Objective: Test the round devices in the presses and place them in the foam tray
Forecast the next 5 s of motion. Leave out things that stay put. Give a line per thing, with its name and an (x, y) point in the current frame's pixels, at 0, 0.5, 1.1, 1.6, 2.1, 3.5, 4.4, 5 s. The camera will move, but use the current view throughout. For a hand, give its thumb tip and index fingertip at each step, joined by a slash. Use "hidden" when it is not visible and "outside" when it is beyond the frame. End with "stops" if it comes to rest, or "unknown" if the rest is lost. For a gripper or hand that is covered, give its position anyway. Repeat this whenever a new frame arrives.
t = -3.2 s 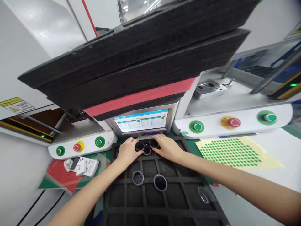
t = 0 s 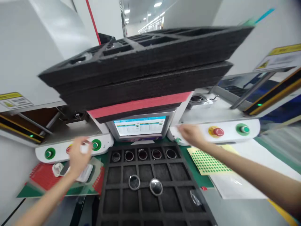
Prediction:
round black watch body: (135, 182) (135, 180) outside outside outside outside outside outside
left hand: (94, 138)/(94, 136) (132, 190)/(135, 183) outside outside outside outside outside outside
right hand: (174, 126)/(176, 127) (140, 147)/(142, 142) outside outside outside outside unknown

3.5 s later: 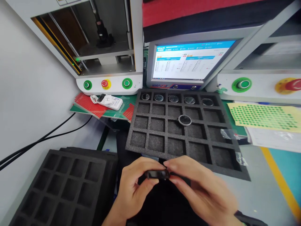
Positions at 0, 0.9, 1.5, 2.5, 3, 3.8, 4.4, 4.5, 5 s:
round black watch body: (158, 175) (146, 140) (176, 150) (178, 156) (182, 163) (147, 103) stops
round black watch body: (185, 120) (185, 120) (185, 120) (185, 120) (185, 120) (185, 120) (185, 116) (186, 115) (201, 156)
clear protective film: (228, 134) (228, 134) (228, 134) (209, 167) (181, 168) hidden hidden hidden hidden
left hand: (159, 178)/(167, 172) (153, 142)/(153, 140) (183, 146)/(182, 150) (172, 149)/(181, 149) (186, 164)/(186, 154) (145, 106)/(147, 104) (186, 120)/(183, 112) (189, 120)/(188, 115) (211, 151)/(209, 152)

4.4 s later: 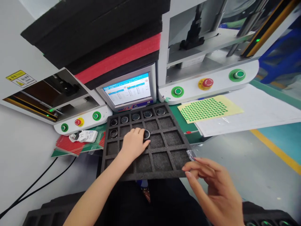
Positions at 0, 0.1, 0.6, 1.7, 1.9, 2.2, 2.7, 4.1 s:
round black watch body: (146, 134) (146, 133) (144, 174) (130, 196) (131, 197) (138, 191) (136, 173) (145, 190)
clear protective film: (191, 154) (191, 154) (191, 154) (191, 154) (191, 154) (191, 154) (191, 154) (157, 191)
left hand: (144, 139)/(142, 132) (147, 137)/(147, 132) (146, 168)/(150, 169) (135, 200)/(137, 192) (135, 201)/(138, 193) (141, 193)/(143, 189) (134, 170)/(135, 170) (153, 189)/(156, 195)
right hand: (191, 171)/(195, 160) (191, 173)/(195, 160) (162, 179)/(167, 167) (142, 194)/(146, 179) (144, 197)/(145, 181) (157, 195)/(155, 200) (194, 156)/(214, 147) (149, 181)/(131, 159)

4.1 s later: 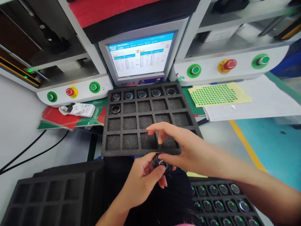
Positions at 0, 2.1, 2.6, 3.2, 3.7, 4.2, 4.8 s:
round black watch body: (161, 164) hidden hidden (131, 110) stops
round black watch body: hidden outside outside (109, 189) (122, 180) (123, 178) (124, 178)
left hand: (171, 164)/(170, 169) outside outside (108, 189)/(116, 185) (127, 185)/(130, 177) (128, 183)/(130, 176) (128, 182)/(125, 173)

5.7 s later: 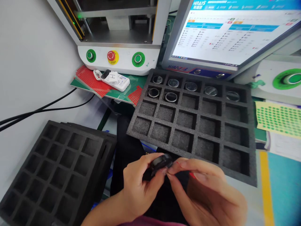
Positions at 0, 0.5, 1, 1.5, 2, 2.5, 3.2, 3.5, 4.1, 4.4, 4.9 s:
round black watch body: (161, 163) (158, 162) (166, 160) (189, 148) (210, 155) (212, 164) (202, 161) (217, 169) (221, 186) stops
clear protective film: (167, 167) (170, 168) (173, 165) (220, 154) (253, 147) stops
small red sticker: hidden hidden hidden outside outside (253, 192) (227, 190) (230, 189) hidden hidden hidden
left hand: (163, 168)/(167, 160) (161, 167)/(164, 158) (169, 165)/(171, 160) (198, 148)/(192, 151) (220, 155)/(206, 154) (229, 168)/(224, 167) (204, 162)/(203, 156) (205, 178)/(218, 156) (238, 212)/(231, 174) (235, 216)/(225, 175) (228, 215)/(229, 173)
right hand: (174, 174)/(193, 173) (180, 177)/(184, 180) (186, 165)/(205, 159) outside outside (248, 186)/(250, 192) (229, 185)/(223, 188) (235, 185)/(225, 186) (236, 202)/(223, 205) (228, 201)/(225, 208) (225, 197)/(225, 208)

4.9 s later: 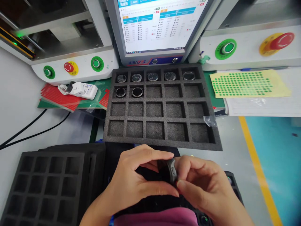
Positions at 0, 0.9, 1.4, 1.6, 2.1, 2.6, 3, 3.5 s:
round black watch body: (172, 171) (175, 184) (172, 174) (175, 167) (179, 171) (181, 175) (171, 171) (167, 169)
small red sticker: hidden (176, 198) (167, 173) (170, 166) (176, 171) (172, 171) (169, 171) (165, 170)
left hand: (179, 196)/(175, 157) (182, 212)/(181, 169) (174, 182)/(185, 173) (174, 177)/(187, 180) (179, 177)/(182, 177) (173, 182)/(178, 164) (166, 172)/(175, 163) (160, 169)/(171, 161)
right hand: (173, 181)/(180, 189) (181, 205)/(167, 163) (182, 174)/(165, 161) (176, 170)/(170, 165) (179, 173)/(172, 167) (184, 174)/(179, 178) (183, 183)/(165, 169) (171, 173)/(162, 166)

